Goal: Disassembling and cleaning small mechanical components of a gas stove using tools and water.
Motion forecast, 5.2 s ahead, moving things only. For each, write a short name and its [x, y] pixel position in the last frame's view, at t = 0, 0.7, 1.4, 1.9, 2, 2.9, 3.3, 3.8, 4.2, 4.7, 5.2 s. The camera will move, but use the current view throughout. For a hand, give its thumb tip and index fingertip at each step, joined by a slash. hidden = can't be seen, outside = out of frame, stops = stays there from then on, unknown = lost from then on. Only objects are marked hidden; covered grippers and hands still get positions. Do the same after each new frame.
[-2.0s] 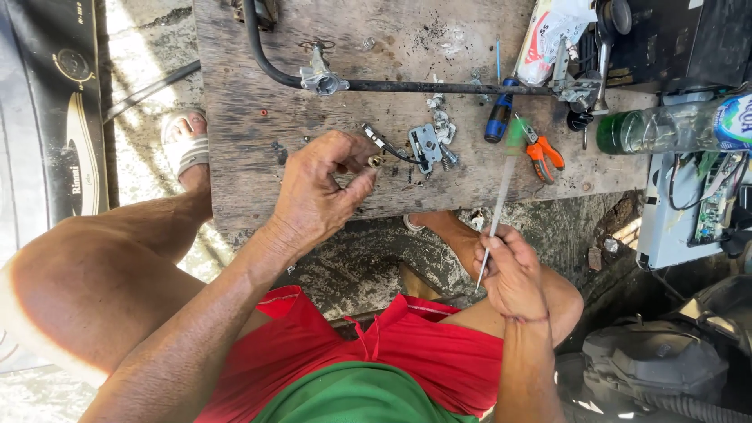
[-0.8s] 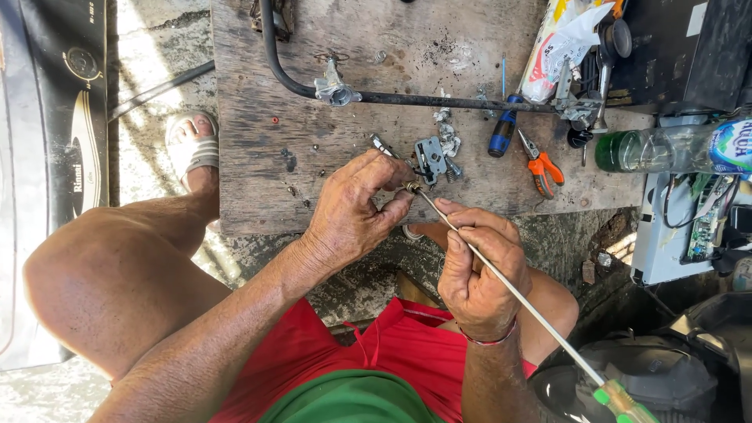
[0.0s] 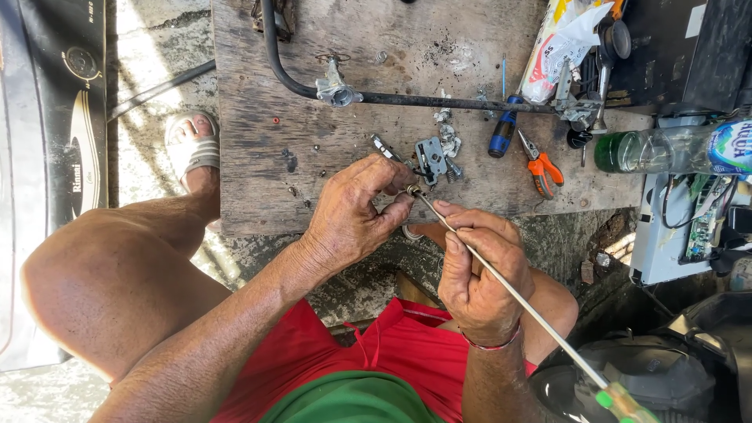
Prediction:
long green-handled screwdriver: [543, 323] [540, 315] [550, 316] [497, 182] [485, 175] [476, 142] stops
small brass fitting: [414, 190] [409, 195] [405, 193] [327, 138] [290, 103] [219, 71] [226, 83] [236, 86] [259, 91] [218, 74] [211, 81]
left hand: [410, 191]/[407, 183] [410, 196]/[409, 187] [402, 196]/[400, 187] [330, 144]/[321, 140] [298, 108]/[276, 118] [232, 85]/[213, 65] [239, 102]/[219, 73] [253, 98]/[233, 81] [271, 103]/[255, 85] [237, 84]/[220, 81] [224, 82]/[212, 83]
right hand: [449, 224]/[458, 226] [448, 222]/[452, 223] [450, 228]/[459, 229] [510, 241]/[509, 233] [504, 227]/[505, 224] [288, 135]/[282, 117] [293, 133]/[301, 125] [434, 167]/[435, 161] [435, 175]/[438, 167] [451, 176]/[455, 169] [369, 195]/[370, 193]

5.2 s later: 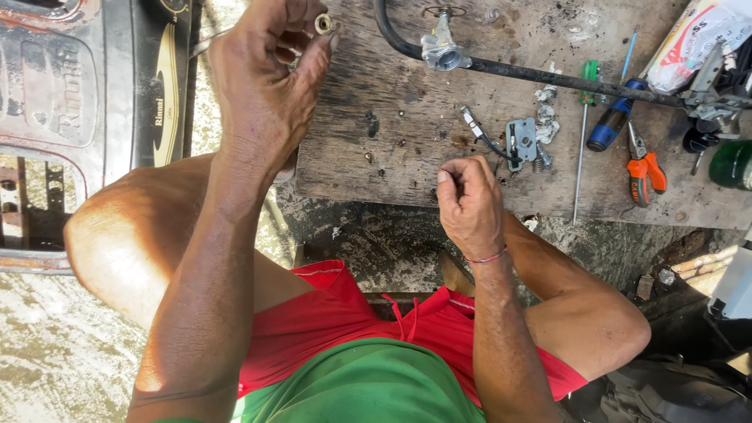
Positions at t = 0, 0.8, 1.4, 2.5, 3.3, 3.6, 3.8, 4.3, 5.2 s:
small brass fitting: [324, 24] [381, 73] [374, 76] [384, 71] stops
left hand: [335, 27]/[320, 26] [373, 81]/[376, 68] [360, 95]/[359, 72] outside outside outside outside [75, 4]/outside [302, 118]/[239, 25]
right hand: [444, 174]/[446, 171] [439, 178]/[444, 174] [427, 140]/[426, 132] [486, 157]/[488, 144] [639, 292]/[638, 278] [626, 298]/[623, 284] [616, 299]/[614, 289] [614, 305]/[611, 295] [602, 304]/[599, 294]

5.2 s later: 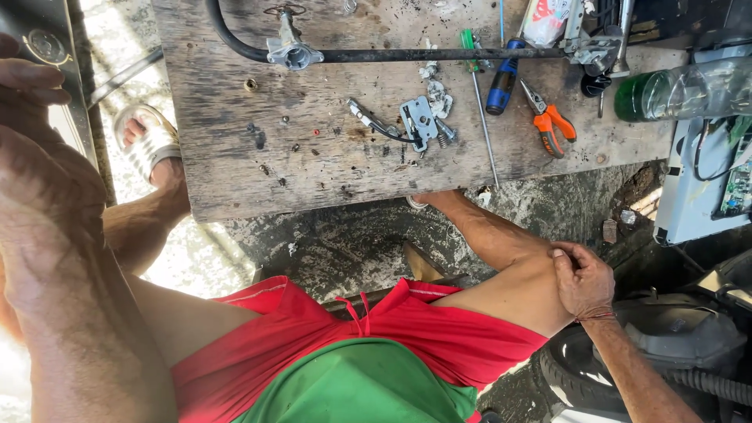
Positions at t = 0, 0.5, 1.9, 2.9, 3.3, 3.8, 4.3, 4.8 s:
left hand: [168, 143]/[19, 66] [179, 156]/[52, 76] outside outside outside outside outside outside

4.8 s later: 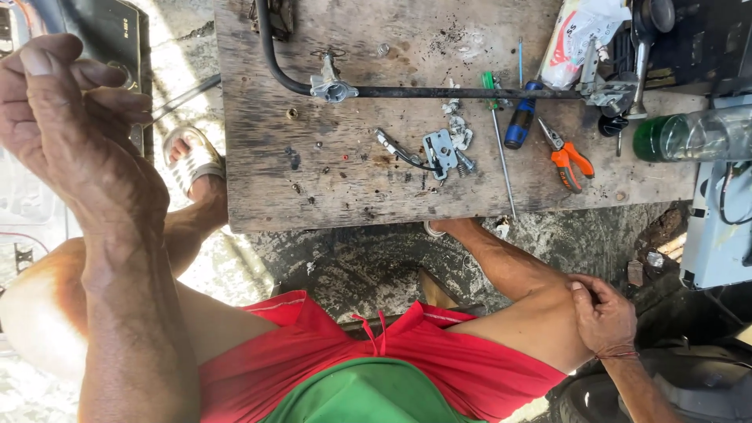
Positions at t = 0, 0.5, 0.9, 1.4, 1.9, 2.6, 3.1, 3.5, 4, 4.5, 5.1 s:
metal bracket with igniter wire: [438, 152] [438, 152] [438, 152] [464, 139] [474, 138] [411, 146] stops
crumpled dirty tissue wad: [461, 133] [461, 133] [461, 133] [461, 133] [461, 133] [461, 121] [515, 136] [489, 111] stops
small valve pin with spring: [431, 190] [431, 190] [431, 190] [431, 190] [431, 190] [431, 190] [431, 190] [431, 190] [431, 190] [424, 173] [392, 177]
left hand: [36, 66]/[65, 51] [52, 63]/[68, 22] [101, 55]/[134, 55] [82, 88]/[130, 67] [127, 96]/[145, 91] [106, 91]/[131, 97] [173, 146]/[133, 89] [226, 177]/[135, 92] [201, 171]/[115, 73] [333, 160]/[338, 147] [379, 176]/[394, 175]
right hand: [577, 290]/[574, 279] [564, 287]/[563, 277] [430, 175]/[442, 142] [483, 138]/[482, 129] [493, 142]/[490, 132] [455, 130]/[475, 108] [525, 118]/[523, 110] [476, 176]/[471, 159] [451, 194]/[443, 174] [431, 181]/[426, 173] [405, 186]/[409, 172]

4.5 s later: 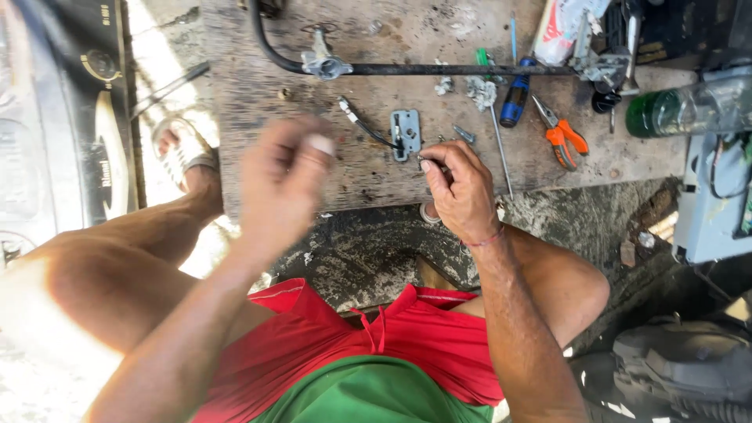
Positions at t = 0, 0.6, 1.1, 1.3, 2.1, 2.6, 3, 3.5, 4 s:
small valve pin with spring: [419, 157] [385, 161] [383, 161] [380, 161] [372, 161] [242, 82] [288, 117] [333, 152] [333, 148]
left hand: [325, 142]/[329, 130] [372, 158]/[387, 157] [376, 165]/[376, 154] [368, 163]/[370, 155] [357, 161]/[361, 160] [229, 91]/[229, 82] [271, 130]/[277, 127] [321, 152]/[324, 152] [311, 146]/[318, 147]
right hand: [426, 164]/[420, 156] [399, 168]/[402, 153] [392, 167]/[400, 147] [391, 169]/[401, 145] [386, 169]/[399, 145] [333, 166]/[322, 142] [357, 175]/[343, 156] [336, 160]/[334, 141] [356, 156]/[355, 153]

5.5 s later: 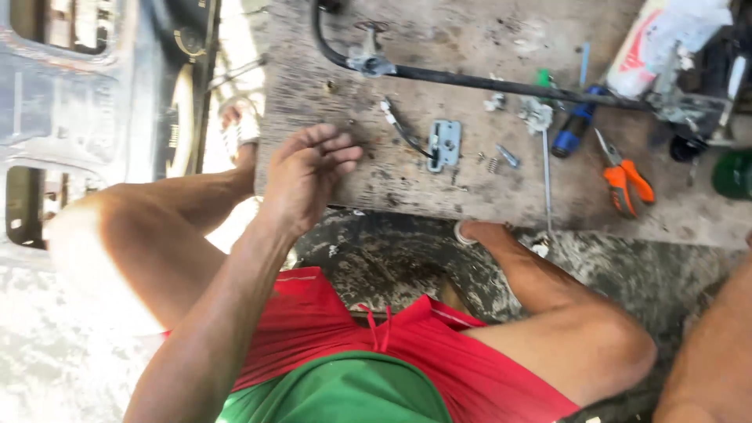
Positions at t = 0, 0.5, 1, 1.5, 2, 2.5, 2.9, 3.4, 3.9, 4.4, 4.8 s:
small valve pin with spring: hidden hidden hidden [348, 178] [375, 203] [399, 227] [409, 226] [409, 223] [411, 234] [403, 234] hidden
plastic Aqua bottle with blue cap: [734, 174] [719, 237] [704, 296] [480, 255] [502, 270] [534, 291] [543, 294] [551, 295] [555, 295] [543, 298] [527, 295]
left hand: [329, 158]/[332, 129] [314, 142]/[316, 94] [330, 139]/[335, 122] [348, 187]/[360, 150] [363, 203]/[355, 172] [389, 228]/[392, 203] [403, 228]/[409, 218] [406, 233]/[404, 214] [406, 242]/[410, 234] [401, 243]/[400, 237] [358, 202]/[350, 209]

